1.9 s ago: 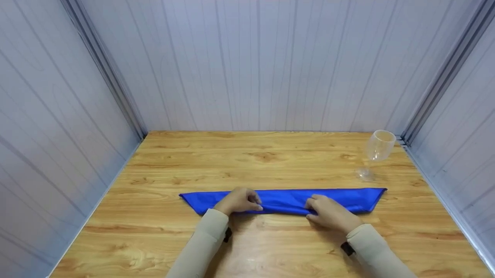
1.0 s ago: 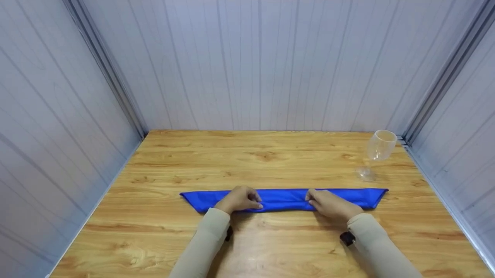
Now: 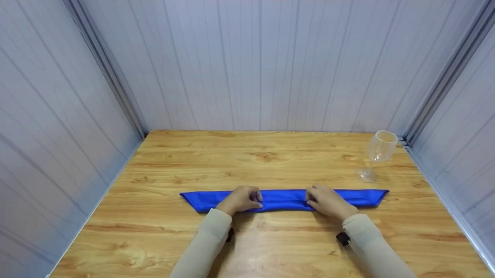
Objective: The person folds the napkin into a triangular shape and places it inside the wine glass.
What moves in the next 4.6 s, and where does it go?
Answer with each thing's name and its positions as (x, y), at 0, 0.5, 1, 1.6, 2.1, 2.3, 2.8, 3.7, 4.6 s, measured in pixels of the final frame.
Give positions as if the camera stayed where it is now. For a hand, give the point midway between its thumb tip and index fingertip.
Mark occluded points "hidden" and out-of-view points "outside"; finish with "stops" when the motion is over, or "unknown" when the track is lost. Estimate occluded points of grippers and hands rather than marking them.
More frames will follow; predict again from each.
right hand: (306, 201) (305, 203) (305, 208) (306, 213) (306, 211) (306, 211) (306, 208) (308, 201) (307, 207)

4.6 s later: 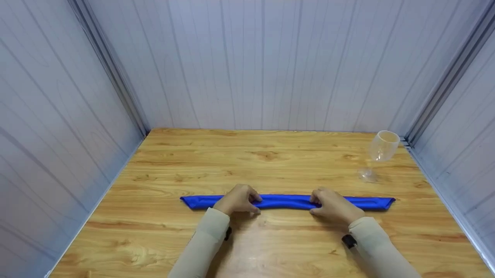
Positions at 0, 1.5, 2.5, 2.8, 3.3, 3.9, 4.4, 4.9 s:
left hand: (258, 206) (258, 199) (257, 200) (257, 199) (260, 197) (277, 199) stops

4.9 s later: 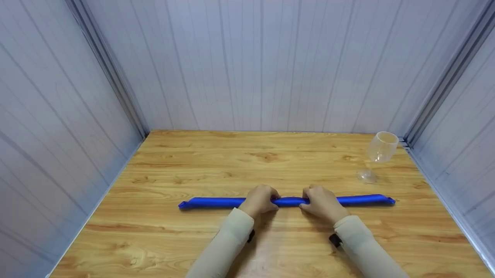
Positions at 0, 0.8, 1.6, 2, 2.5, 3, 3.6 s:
blue cloth napkin: (288, 202) (287, 195) (288, 172) (289, 164) (295, 159) (291, 166) (291, 172)
left hand: (277, 202) (276, 194) (280, 173) (281, 164) (283, 150) (288, 143) (288, 147)
right hand: (300, 202) (295, 197) (293, 177) (294, 169) (297, 154) (300, 146) (296, 150)

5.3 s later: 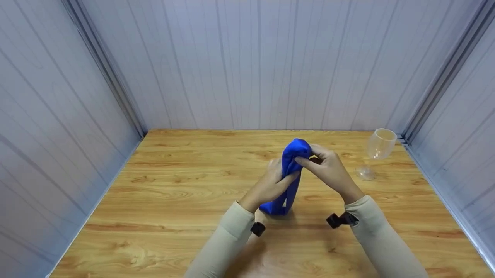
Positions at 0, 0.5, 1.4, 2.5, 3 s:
blue cloth napkin: (290, 175) (285, 174) (276, 175) (275, 176) (271, 175)
left hand: (298, 165) (291, 165) (281, 165) (280, 166) (275, 163)
right hand: (294, 155) (307, 152) (356, 163) (368, 156) (365, 160)

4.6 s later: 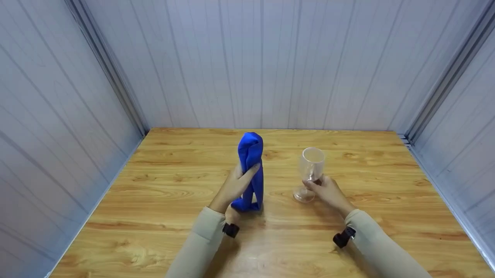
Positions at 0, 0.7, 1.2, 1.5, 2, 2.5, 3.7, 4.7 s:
blue cloth napkin: (251, 170) (245, 169) (246, 170) (246, 170) (247, 170) (250, 169) (263, 176) (264, 161)
clear wine glass: (309, 174) (299, 179) (295, 180) stops
left hand: (253, 157) (247, 157) (248, 158) (248, 158) (248, 158) (253, 157) (271, 166) (266, 159)
right hand: (302, 177) (293, 182) (289, 183) (289, 184) (300, 172) (303, 156) (271, 159) (284, 153)

